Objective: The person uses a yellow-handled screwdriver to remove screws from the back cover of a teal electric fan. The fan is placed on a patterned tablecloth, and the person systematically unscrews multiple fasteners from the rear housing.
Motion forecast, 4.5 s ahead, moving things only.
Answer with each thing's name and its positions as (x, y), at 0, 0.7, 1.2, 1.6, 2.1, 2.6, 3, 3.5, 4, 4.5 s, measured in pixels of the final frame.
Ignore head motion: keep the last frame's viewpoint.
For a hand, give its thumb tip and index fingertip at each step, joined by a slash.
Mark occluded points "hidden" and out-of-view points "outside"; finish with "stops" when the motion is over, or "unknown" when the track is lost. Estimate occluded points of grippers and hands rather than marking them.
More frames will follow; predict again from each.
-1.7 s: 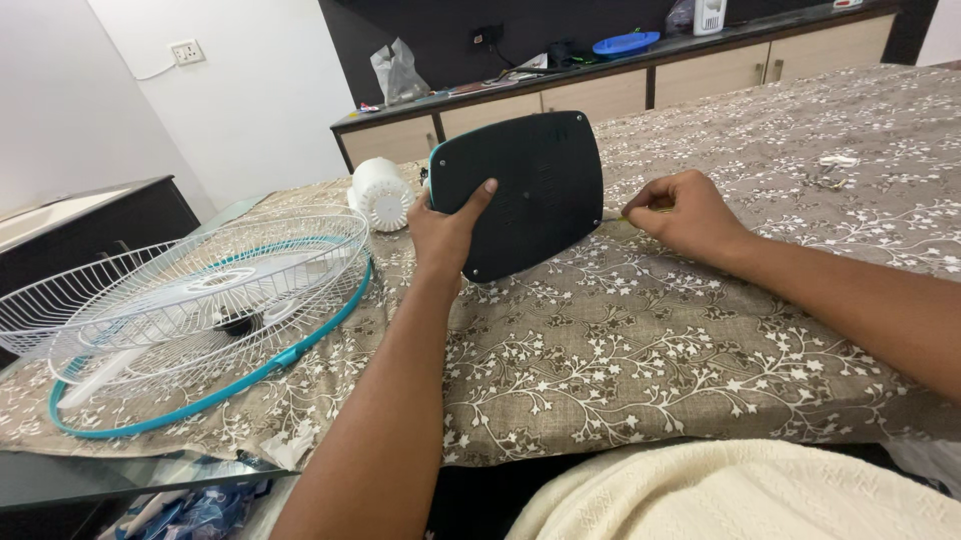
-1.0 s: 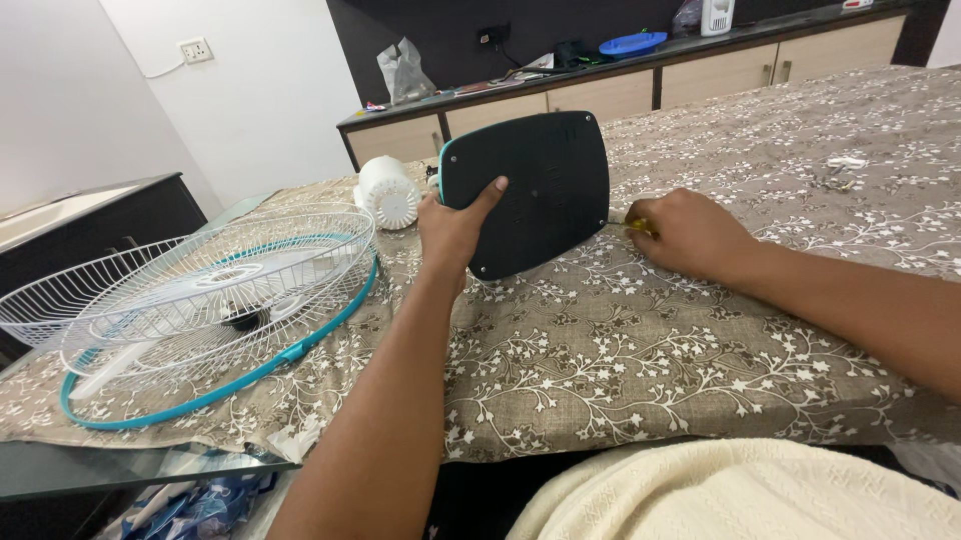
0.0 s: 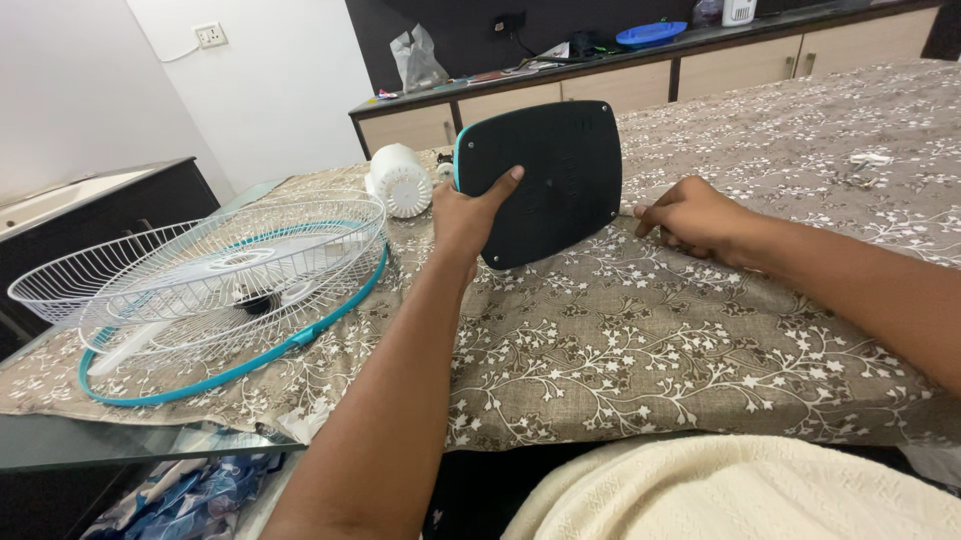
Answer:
teal fan stand with black base plate: (541, 181) (582, 169) (588, 162) (587, 163) (591, 160) (591, 161) (591, 163) (590, 162) (584, 168) (581, 149)
yellow-handled screwdriver: (638, 218) (632, 201) (623, 236) (623, 236) (588, 239) (605, 238) (593, 237) (621, 231) (614, 219) (642, 201)
left hand: (520, 175)/(506, 173) (550, 200)/(515, 185) (567, 212)/(552, 208) (565, 212)/(549, 209) (565, 206)/(554, 211) (563, 202)/(558, 211) (562, 202)/(556, 212) (565, 204)/(556, 210) (539, 183)/(508, 171) (537, 203)/(479, 178)
right hand: (641, 215)/(644, 238) (652, 209)/(636, 212) (616, 246)/(606, 238) (614, 247)/(602, 238) (599, 254)/(594, 235) (591, 246)/(587, 240) (600, 230)/(593, 255) (613, 215)/(601, 246) (620, 219)/(615, 233) (623, 214)/(630, 211)

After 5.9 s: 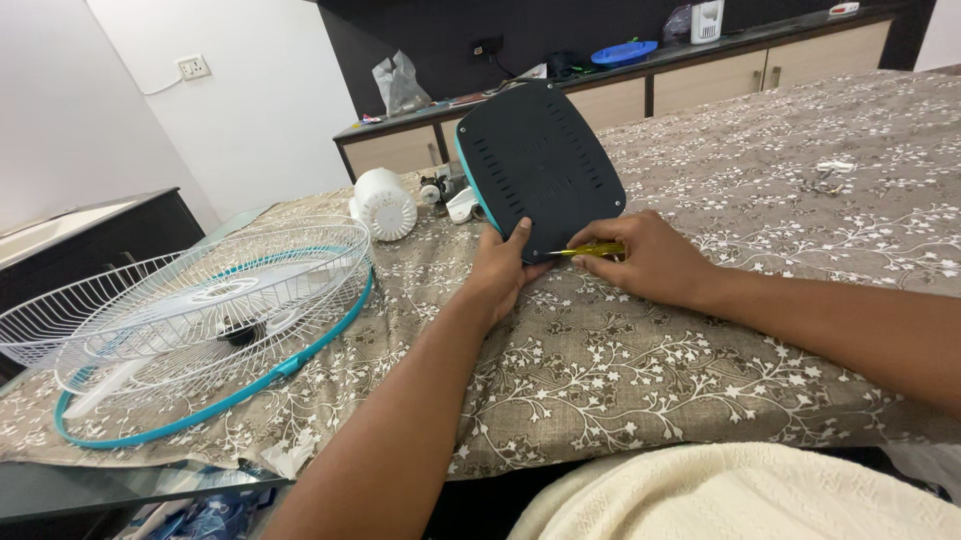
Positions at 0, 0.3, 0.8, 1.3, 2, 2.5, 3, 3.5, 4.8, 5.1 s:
yellow-handled screwdriver: (595, 249) (593, 250) (592, 249) (597, 249) (579, 242) hidden hidden hidden (548, 264) (552, 262)
left hand: (524, 221)/(523, 217) (530, 221)/(527, 218) (529, 219)/(525, 217) (531, 221)/(526, 218) (533, 220)/(529, 217) (531, 221)/(526, 222) (526, 220)/(523, 226) (527, 222)/(522, 228) (534, 222)/(515, 245) (535, 220)/(517, 236)
right hand: (576, 265)/(573, 251) (572, 261)/(574, 251) (574, 255)/(580, 253) (573, 255)/(580, 250) (563, 252)/(572, 244) (582, 257)/(584, 250) (570, 262)/(580, 255) (558, 261)/(566, 261) (556, 268)/(560, 268) (557, 260)/(565, 267)

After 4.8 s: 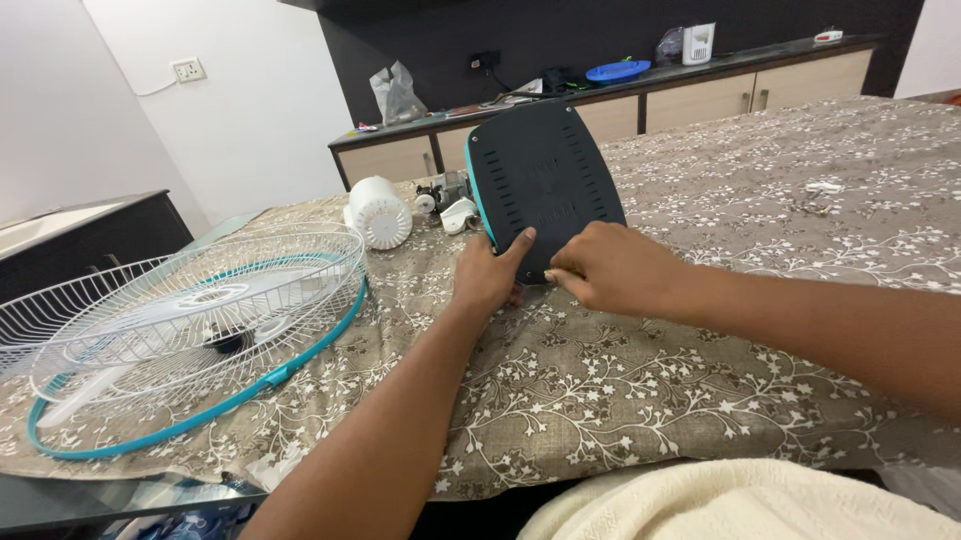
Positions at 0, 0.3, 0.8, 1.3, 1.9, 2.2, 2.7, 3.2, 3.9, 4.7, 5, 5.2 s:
teal fan stand with black base plate: (544, 180) (544, 179) (545, 180) (508, 198) (531, 210) (532, 207) (520, 207) (522, 209) (524, 204) (576, 194) (586, 185) (597, 179)
yellow-handled screwdriver: (545, 273) (549, 271) (556, 269) (614, 196) (625, 206) (635, 201) (622, 230) (634, 235) (617, 229) hidden hidden hidden
left hand: (532, 231)/(512, 253) (533, 229)/(514, 244) (535, 226)/(520, 242) (443, 191)/(421, 197) (510, 237)/(488, 227) (508, 224)/(484, 218) (500, 225)/(482, 223) (505, 229)/(484, 221) (513, 231)/(491, 220) (605, 282)/(584, 184) (584, 271)/(572, 214) (571, 265)/(555, 210)
right hand: (553, 277)/(557, 277) (554, 269)/(561, 276) (558, 262)/(564, 286) (611, 201)/(612, 216) (632, 211)/(623, 206) (641, 208)/(635, 199) (628, 231)/(623, 229) (620, 242)/(617, 233) (620, 230)/(619, 232) (594, 244)/(632, 169) (616, 229)/(643, 156) (613, 222)/(651, 155)

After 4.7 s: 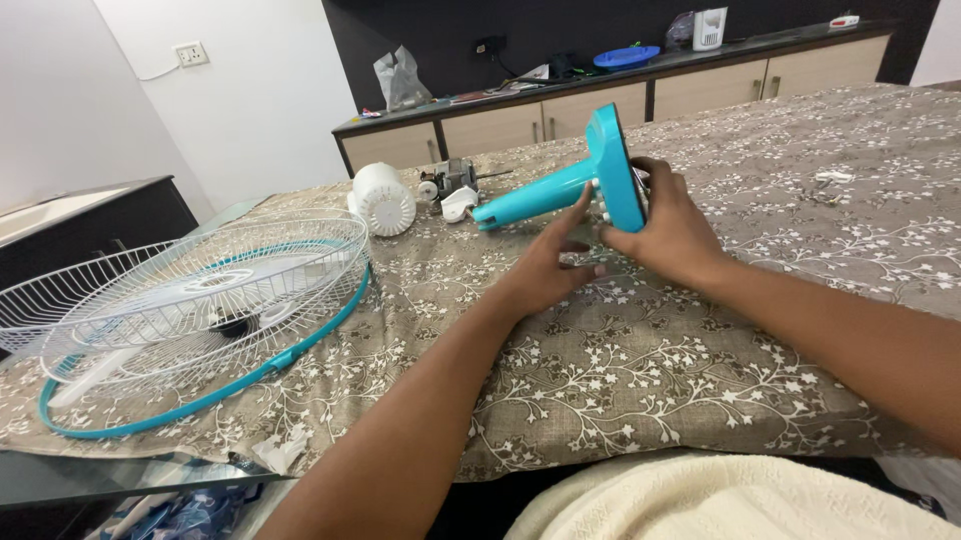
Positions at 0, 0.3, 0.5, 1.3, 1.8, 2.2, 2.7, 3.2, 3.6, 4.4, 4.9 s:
teal fan stand with black base plate: (586, 180) (595, 172) (606, 166) (626, 148) (626, 148) (626, 148) (632, 115) (622, 124) (656, 137) (668, 144) (653, 152)
yellow-handled screwdriver: hidden hidden hidden hidden (615, 241) (632, 194) (587, 195) (592, 192) (617, 192) (672, 216) (655, 227)
fan motor with white bracket: (452, 186) (452, 186) (452, 186) (452, 186) (452, 186) (452, 186) (452, 186) (461, 144) (495, 166) (527, 185) (538, 198)
left hand: (611, 273)/(592, 173) (589, 262)/(579, 204) (577, 255)/(562, 199) (552, 248)/(546, 221) (503, 254)/(481, 234) (503, 227)/(487, 214) (471, 197)/(437, 156) (471, 195)/(446, 154) (499, 176)/(464, 123) (512, 239)/(486, 198) (508, 202)/(470, 149)
right hand: (600, 234)/(641, 158) (623, 220)/(652, 146) (620, 212)/(660, 145) (607, 213)/(595, 203) (600, 249)/(595, 223) (630, 210)/(623, 182) (562, 132)/(568, 158) (594, 114)/(592, 146) (623, 116)/(612, 146) (629, 154)/(627, 190) (604, 181)/(614, 200)

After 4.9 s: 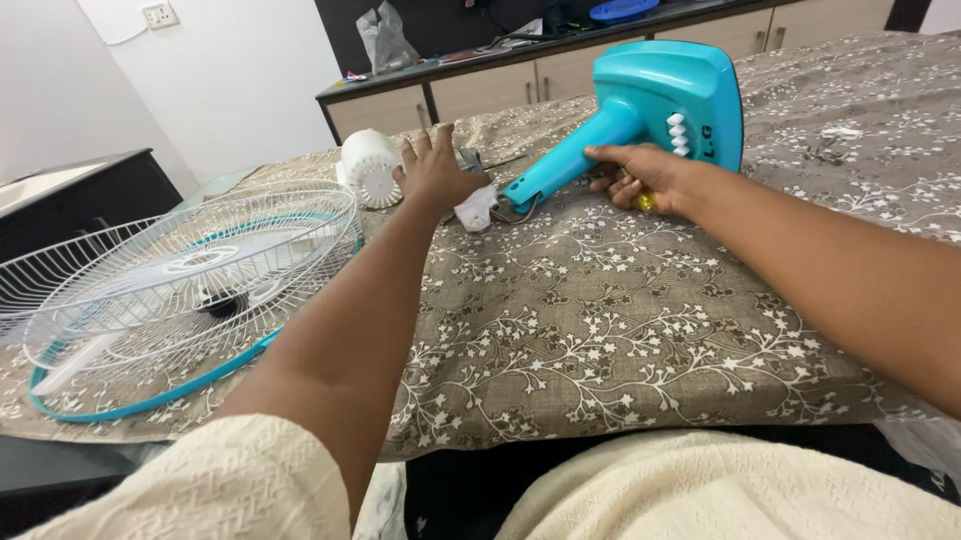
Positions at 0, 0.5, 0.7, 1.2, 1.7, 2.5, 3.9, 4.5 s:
yellow-handled screwdriver: (644, 201) (625, 232) (620, 235) (608, 243) (597, 250) (579, 241) (588, 211) (591, 201)
fan motor with white bracket: (467, 183) (453, 212) (448, 221) (436, 256) (438, 234) (445, 244) (382, 254) (381, 256)
left hand: (489, 181)/(446, 126) (467, 197)/(422, 203) (464, 192)/(406, 194) (461, 197)/(407, 224) (459, 194)/(404, 218) (470, 204)/(401, 196) (492, 215)/(467, 168) (482, 206)/(457, 176)
right hand: (590, 154)/(601, 175) (554, 185)/(561, 209) (507, 220)/(520, 230) (518, 225)/(509, 202) (522, 204)/(535, 232) (534, 205)/(536, 209) (556, 155)/(579, 172) (570, 128)/(573, 146)

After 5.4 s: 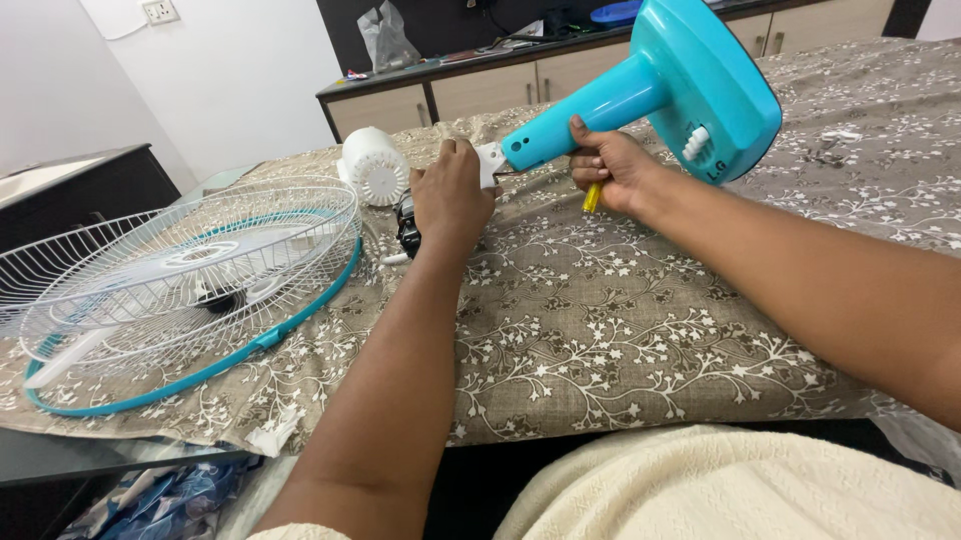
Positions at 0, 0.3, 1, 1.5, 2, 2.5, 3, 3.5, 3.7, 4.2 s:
teal fan stand with black base plate: (661, 90) (657, 89) (657, 86) (655, 90) (637, 98) stops
yellow-handled screwdriver: (592, 197) (587, 199) (586, 200) (588, 204) (578, 212) (574, 211) (575, 215) (679, 242) (870, 202) hidden
left hand: (497, 194)/(463, 153) (500, 195)/(462, 153) (496, 191)/(464, 153) (495, 194)/(462, 150) (491, 192)/(463, 151) (492, 193)/(463, 154) (498, 198)/(476, 128) (493, 195)/(480, 137) stops
right hand: (574, 118)/(583, 134) (573, 119)/(581, 137) (567, 121)/(575, 134) (567, 124)/(573, 136) (554, 133)/(563, 144) (553, 129)/(560, 144) (550, 129)/(560, 146) (582, 207)/(589, 203) (756, 158)/(756, 183) (840, 170)/(835, 152)

